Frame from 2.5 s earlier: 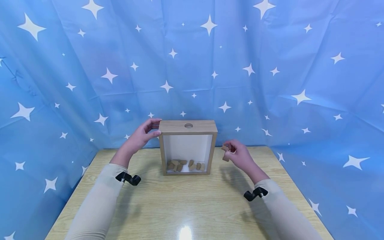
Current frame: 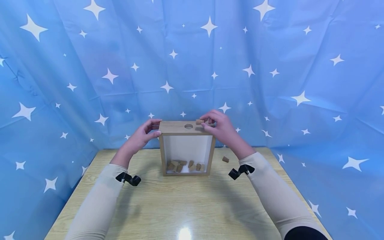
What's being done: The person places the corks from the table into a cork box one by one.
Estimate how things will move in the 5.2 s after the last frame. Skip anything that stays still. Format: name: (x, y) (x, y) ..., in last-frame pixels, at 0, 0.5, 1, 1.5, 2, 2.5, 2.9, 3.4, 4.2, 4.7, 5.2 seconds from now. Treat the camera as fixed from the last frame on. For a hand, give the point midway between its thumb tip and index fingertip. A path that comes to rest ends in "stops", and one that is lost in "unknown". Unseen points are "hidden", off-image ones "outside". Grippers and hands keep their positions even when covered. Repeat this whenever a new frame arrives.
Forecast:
brown cork: (199, 122) (193, 123) (190, 126) (189, 163) stops
right hand: (206, 123) (200, 123) (197, 124) (197, 125) (214, 123) (228, 130) (231, 140) (230, 152) (230, 158) stops

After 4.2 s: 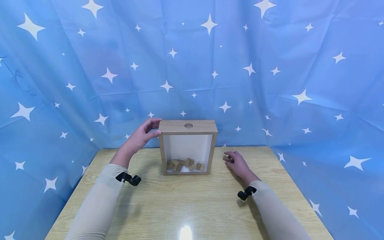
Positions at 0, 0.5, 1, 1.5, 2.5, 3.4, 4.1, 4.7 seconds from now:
brown cork: (226, 158) (226, 159) (228, 159) (229, 156) (229, 131) (206, 118) (190, 122) (187, 125)
right hand: (230, 157) (230, 159) (232, 158) (232, 155) (233, 131) (212, 119) (198, 120) (195, 124)

